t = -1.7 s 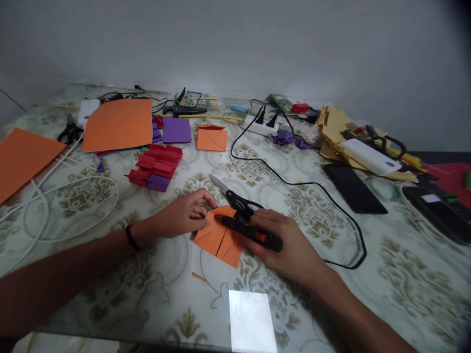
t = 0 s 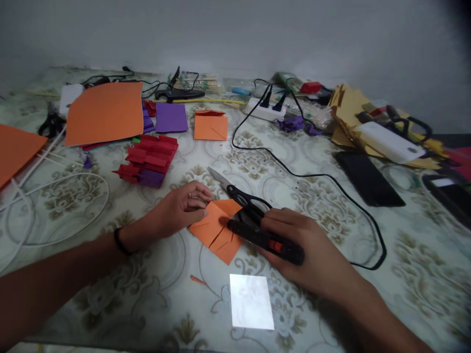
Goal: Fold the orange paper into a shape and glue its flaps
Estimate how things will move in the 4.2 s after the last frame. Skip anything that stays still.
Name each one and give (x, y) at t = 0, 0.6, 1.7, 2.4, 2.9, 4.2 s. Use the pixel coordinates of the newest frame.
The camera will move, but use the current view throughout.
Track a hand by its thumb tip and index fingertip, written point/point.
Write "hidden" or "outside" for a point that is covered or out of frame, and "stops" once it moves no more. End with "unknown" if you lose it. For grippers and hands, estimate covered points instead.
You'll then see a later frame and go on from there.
folded orange paper: (219, 230) (218, 231) (216, 234) (215, 253) (217, 256) (215, 248)
black hot glue gun: (265, 239) (264, 240) (300, 184) (288, 191) stops
left hand: (210, 217)/(210, 201) (209, 215)/(209, 198) (208, 216)/(215, 207) (211, 221)/(217, 224) (214, 224)/(222, 230) (221, 242)/(207, 235)
right hand: (258, 241)/(266, 247) (254, 240)/(259, 244) (280, 195)/(285, 197) (257, 218)/(249, 215) (222, 239)/(229, 248) (220, 238)/(226, 250)

